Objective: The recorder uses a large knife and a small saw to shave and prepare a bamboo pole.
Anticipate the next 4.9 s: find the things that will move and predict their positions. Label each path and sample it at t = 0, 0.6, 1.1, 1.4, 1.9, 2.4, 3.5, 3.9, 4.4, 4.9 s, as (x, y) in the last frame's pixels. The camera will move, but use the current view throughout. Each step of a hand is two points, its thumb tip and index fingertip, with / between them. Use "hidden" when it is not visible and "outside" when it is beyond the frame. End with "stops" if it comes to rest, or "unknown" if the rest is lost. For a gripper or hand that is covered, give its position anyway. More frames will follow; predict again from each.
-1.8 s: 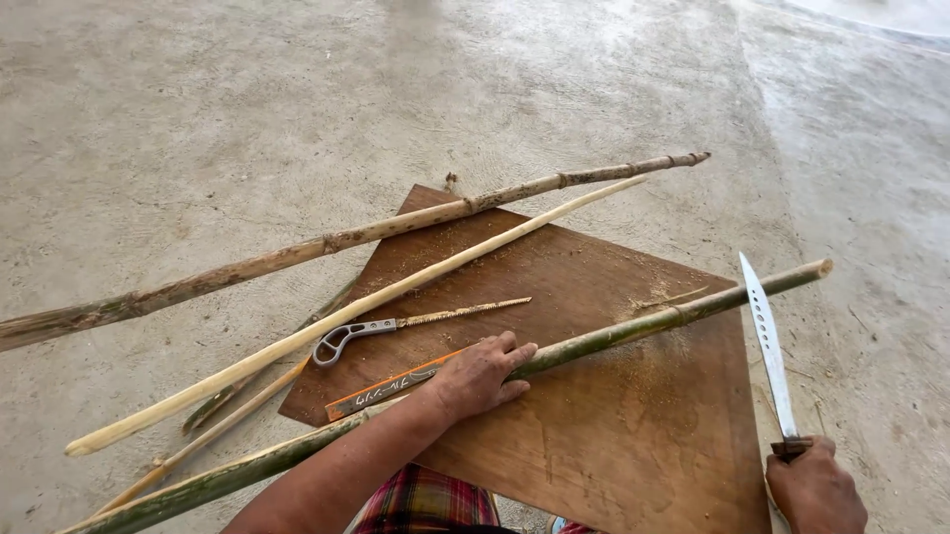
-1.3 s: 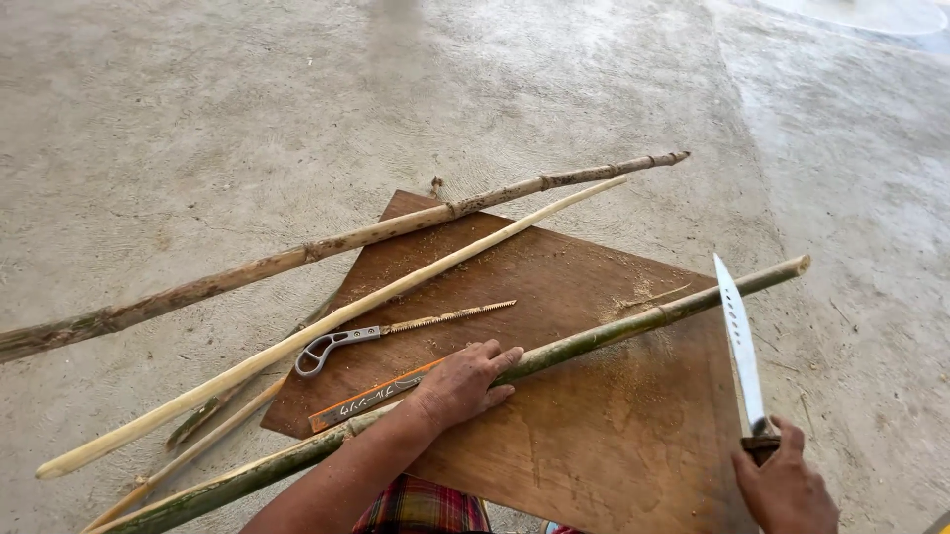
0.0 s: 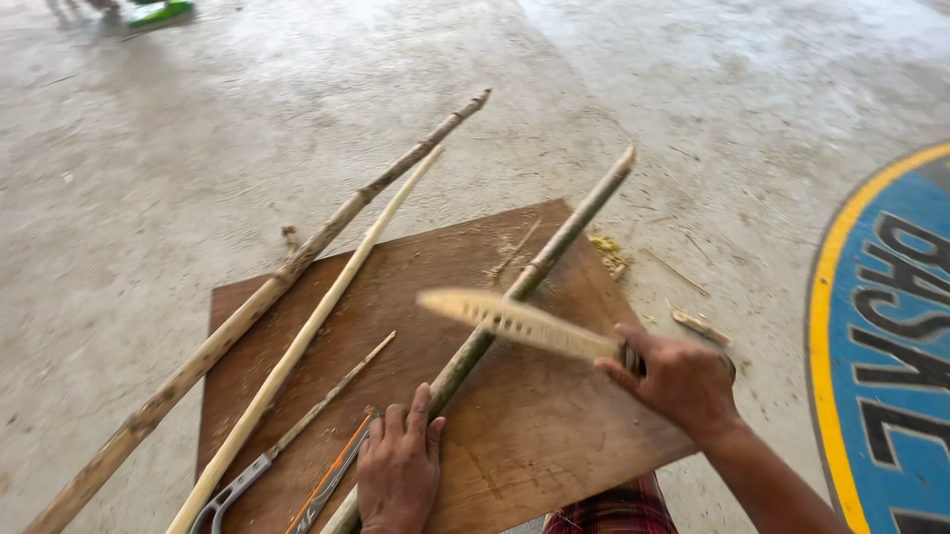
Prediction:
large knife with perforated blade: (561, 337) (622, 235) (590, 231) (627, 211) (585, 240) (626, 217) (594, 240) (652, 213) (574, 270) (658, 227)
green bamboo pole: (472, 349) (485, 331) (490, 335) (493, 337) (493, 336) (498, 338) (499, 342) (491, 342) stops
left hand: (444, 422)/(426, 381) (436, 428)/(411, 395) (435, 440)/(420, 396) (432, 444)/(422, 400) (434, 451)/(429, 409) (429, 454)/(429, 416) (430, 458)/(428, 421) (430, 456)/(425, 414) (431, 446)/(417, 411) (424, 445)/(413, 410)
right hand: (604, 370)/(620, 328) (639, 267)/(668, 283) (622, 263)/(645, 265) (644, 242)/(677, 254) (617, 275)/(644, 284) (655, 247)/(680, 274) (636, 265)/(666, 269) (654, 253)/(683, 265) (628, 287)/(652, 285) (663, 267)/(689, 293)

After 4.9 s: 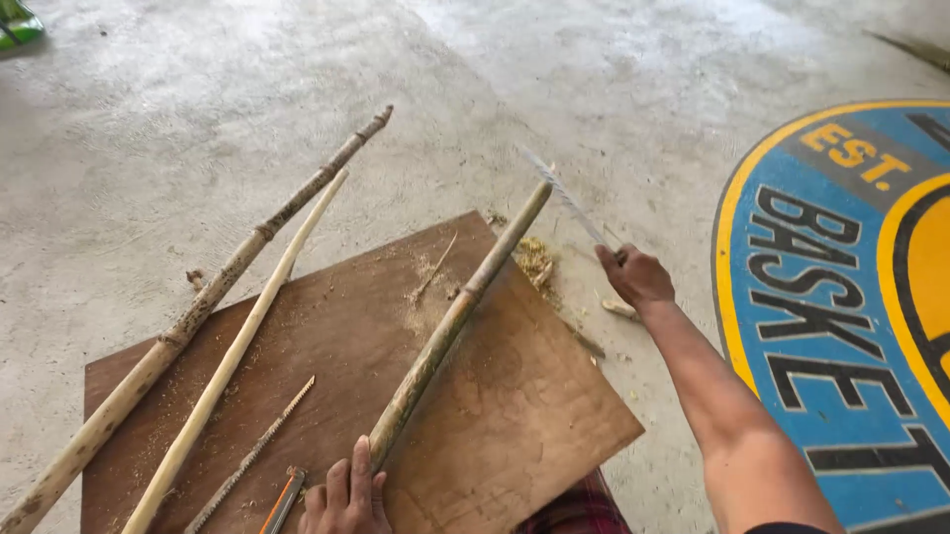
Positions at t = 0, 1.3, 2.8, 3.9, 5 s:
large knife with perforated blade: (585, 220) (478, 332) (510, 272) (499, 255) (468, 281)
green bamboo pole: (432, 352) (422, 360) (414, 369) (407, 371) (400, 362)
left hand: (377, 473)/(361, 438) (377, 463)/(355, 425) (384, 467)/(364, 424) (385, 454)/(349, 442) (387, 430)/(346, 443)
right hand: (594, 257)/(621, 278) (522, 355)/(558, 346) (538, 306)/(573, 302) (522, 295)/(552, 296) (508, 292)/(534, 287)

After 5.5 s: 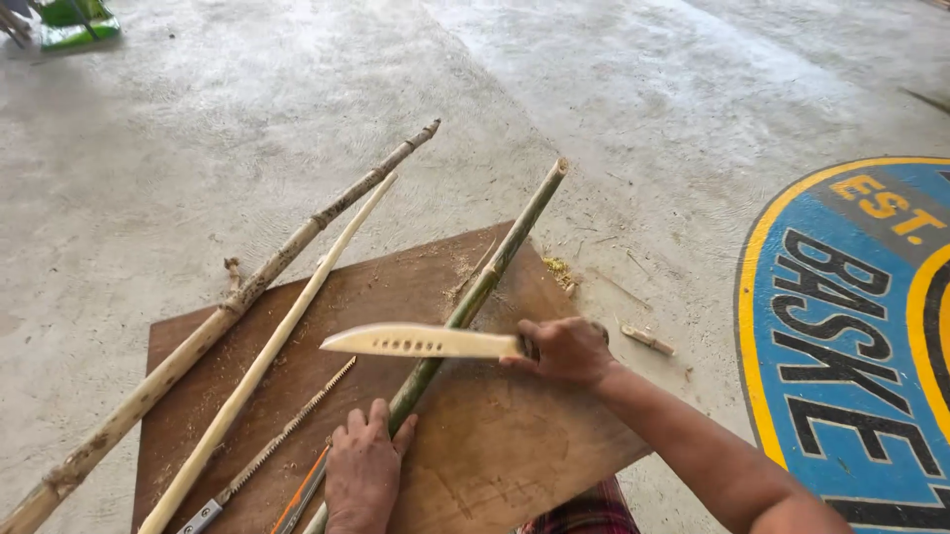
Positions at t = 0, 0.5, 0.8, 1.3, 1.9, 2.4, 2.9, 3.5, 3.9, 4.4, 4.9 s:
large knife with perforated blade: (460, 344) (508, 258) (511, 256) (485, 313) (519, 247) (471, 325) (526, 246) (500, 267) (510, 243) (494, 232) (472, 229)
green bamboo pole: (435, 357) (433, 352) (434, 350) (435, 359) (425, 367) (436, 367) (433, 376) (432, 379) (424, 389) (415, 390) (405, 385)
left hand: (413, 417)/(377, 410) (413, 417)/(378, 420) (413, 418)/(377, 424) (414, 412)/(381, 420) (409, 408)/(382, 417) (423, 414)/(387, 419) (426, 421)/(391, 420) (425, 424)/(388, 423) (399, 461)/(375, 430) (412, 448)/(364, 435) (425, 398)/(395, 380)
right hand: (515, 339)/(539, 330) (533, 303)/(554, 300) (539, 298)/(564, 299) (531, 331)/(555, 324) (544, 292)/(567, 291) (523, 326)/(544, 313) (541, 288)/(570, 292) (525, 298)/(549, 295) (527, 273)/(559, 272) (513, 261)/(547, 262) (486, 250)/(515, 243)

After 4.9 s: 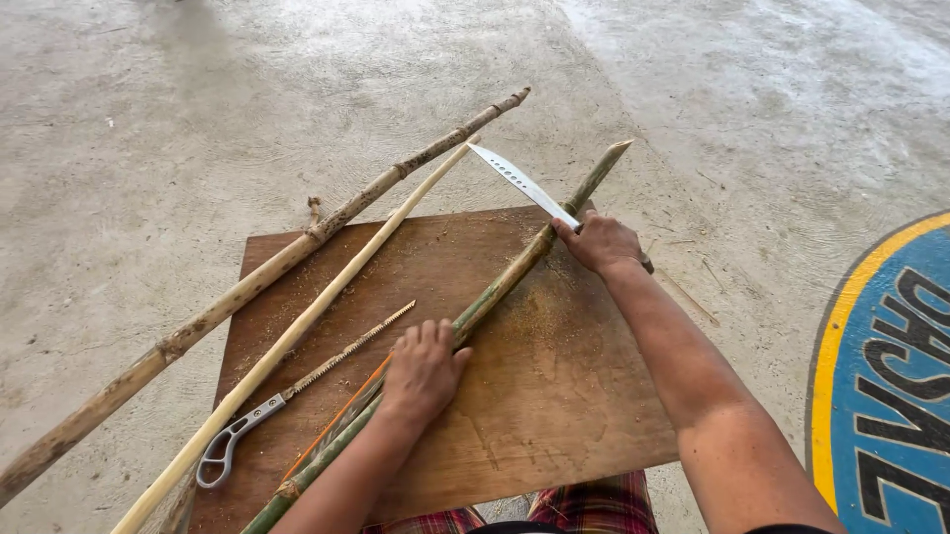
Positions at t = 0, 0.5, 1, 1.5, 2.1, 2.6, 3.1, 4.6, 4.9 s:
large knife with perforated blade: (543, 199) (569, 216) (514, 252) (563, 206) (530, 255) (565, 234) (548, 244) (571, 249) (527, 291)
green bamboo pole: (451, 335) (460, 326) (470, 313) (467, 310) (470, 316) (467, 314) (463, 315) (458, 335) (458, 331)
left hand: (468, 351)/(443, 329) (485, 326)/(456, 320) (485, 325)/(457, 316) (485, 321)/(458, 315) (490, 326)/(455, 317) (492, 326)/(451, 310) (483, 313)/(453, 311) (461, 340)/(431, 346) (469, 341)/(433, 340)
right hand: (553, 223)/(583, 222) (591, 250)/(615, 264) (567, 263)/(595, 263) (578, 257)/(607, 245) (564, 292)/(588, 288) (599, 260)/(627, 274) (578, 289)/(613, 279) (598, 288)/(631, 290) (568, 322)/(603, 322)

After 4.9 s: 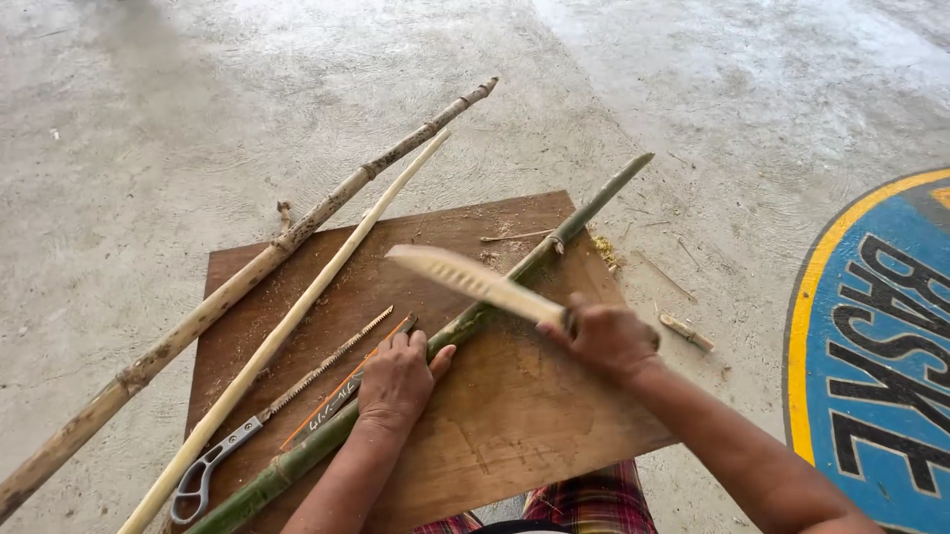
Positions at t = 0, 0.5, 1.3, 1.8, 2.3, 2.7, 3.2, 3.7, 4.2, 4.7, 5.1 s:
large knife with perforated blade: (508, 294) (553, 255) (590, 234) (585, 232) (535, 284) (569, 267) (552, 294) (615, 223) (585, 237) (530, 260) (528, 275)
green bamboo pole: (441, 341) (446, 342) (460, 340) (469, 330) (476, 326) (472, 334) (463, 333) (466, 333) (452, 328) (430, 333) (424, 335)
left hand: (452, 350)/(416, 353) (464, 344)/(427, 352) (470, 347)/(437, 344) (469, 349)/(435, 348) (471, 351)/(438, 352) (472, 346)/(440, 347) (473, 342)/(440, 349) (475, 348)/(440, 348) (448, 323)/(432, 338) (436, 338)/(417, 329) (446, 336)/(415, 339)
right hand: (552, 321)/(587, 318) (585, 298)/(607, 288) (606, 268)/(643, 277) (609, 282)/(644, 281) (606, 295)/(623, 284) (635, 286)/(641, 291) (623, 292)/(636, 293) (653, 260)/(659, 262) (636, 274)/(640, 272) (599, 288)/(606, 277) (589, 293)/(598, 292)

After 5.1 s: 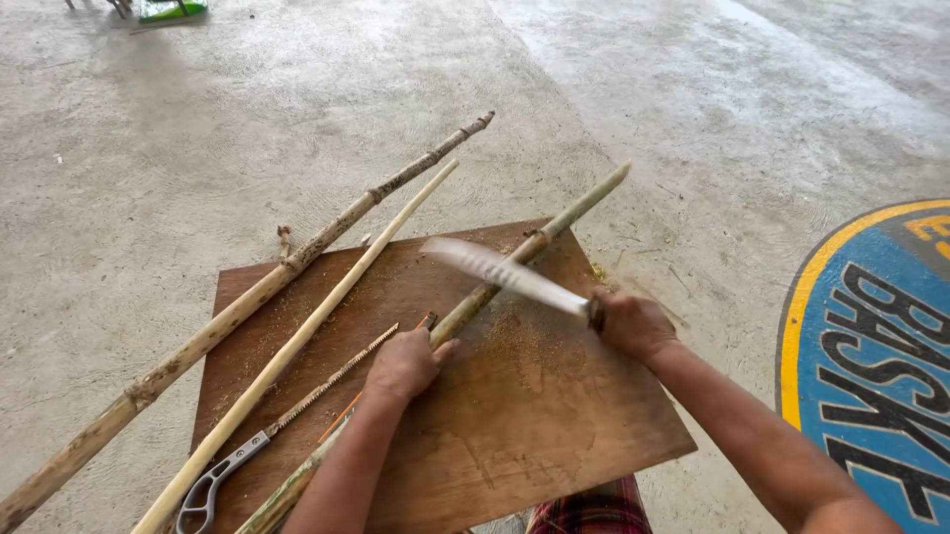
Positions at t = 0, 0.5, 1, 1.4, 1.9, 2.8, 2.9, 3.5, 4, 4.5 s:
large knife with perforated blade: (534, 285) (580, 251) (533, 305) (600, 235) (557, 291) (584, 261) (583, 262) (587, 263) (593, 252) (623, 267)
left hand: (457, 342)/(426, 346) (461, 343)/(430, 341) (451, 344)/(427, 335) (462, 344)/(431, 340) (463, 345)/(432, 338) (435, 382)/(412, 367) (435, 384)/(410, 364) (361, 467)/(327, 438) (353, 450)/(335, 416) (375, 420)/(345, 388)
right hand: (594, 302)/(602, 302) (631, 274)/(637, 280) (630, 281)/(635, 285) (637, 277)/(641, 280) (626, 304)/(633, 302) (632, 304)/(636, 303) (629, 306)/(634, 304) (632, 312)/(637, 317) (636, 305)/(641, 308) (662, 319)/(669, 316)

